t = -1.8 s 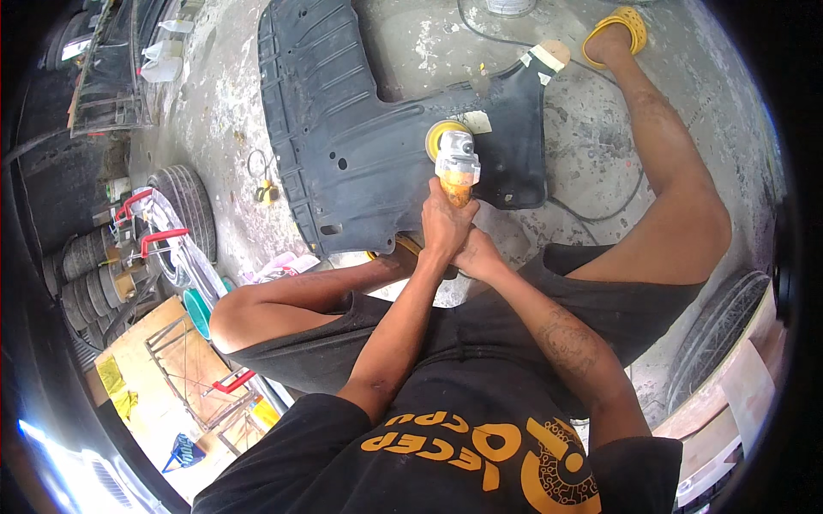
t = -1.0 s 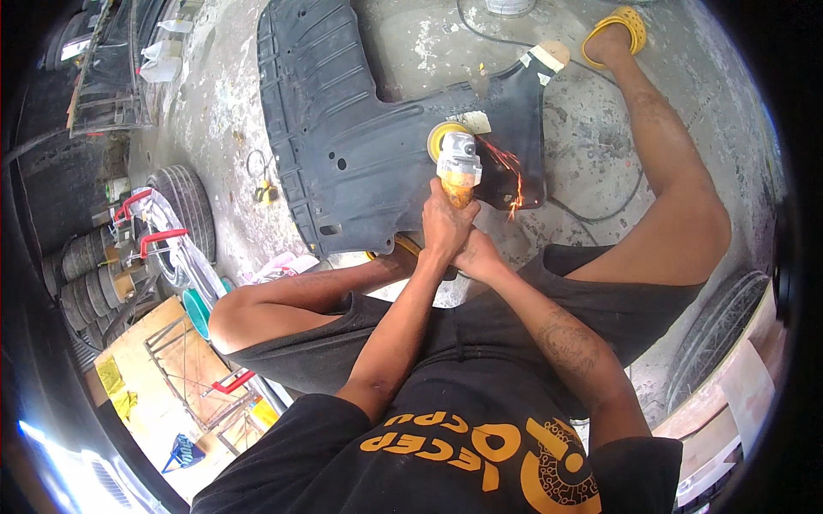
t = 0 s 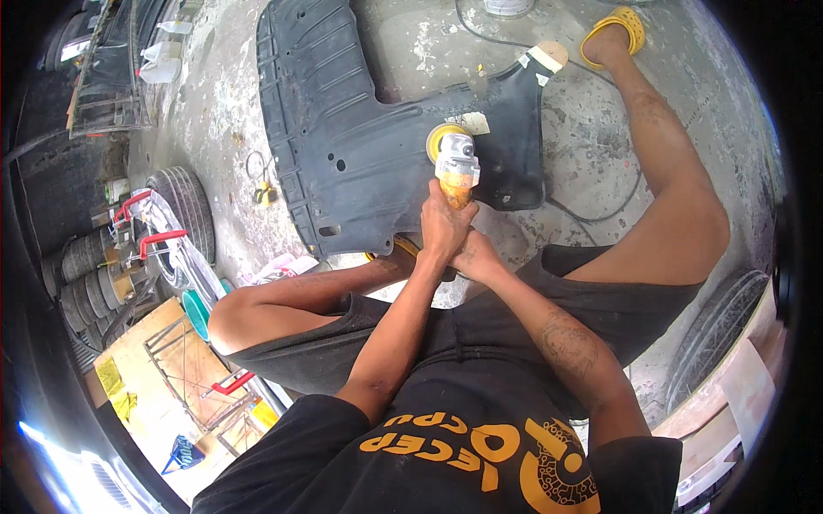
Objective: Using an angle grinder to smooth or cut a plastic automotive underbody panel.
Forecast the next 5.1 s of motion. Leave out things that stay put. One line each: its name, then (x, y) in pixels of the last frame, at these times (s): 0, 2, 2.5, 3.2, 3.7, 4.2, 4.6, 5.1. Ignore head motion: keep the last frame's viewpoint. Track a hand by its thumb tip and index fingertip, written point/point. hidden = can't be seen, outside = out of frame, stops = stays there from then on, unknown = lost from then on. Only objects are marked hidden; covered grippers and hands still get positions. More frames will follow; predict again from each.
yellow and silver angle grinder: (457, 176) (415, 172) (444, 166) (449, 166) (455, 167) stops
left hand: (472, 203)/(447, 191) (437, 197)/(413, 190) (462, 192)/(435, 181) (467, 192)/(442, 182) (472, 193)/(446, 183) stops
right hand: (438, 257)/(451, 238) (418, 264)/(436, 234) (419, 247)/(440, 211) (421, 244)/(442, 214) (428, 244)/(445, 219) stops

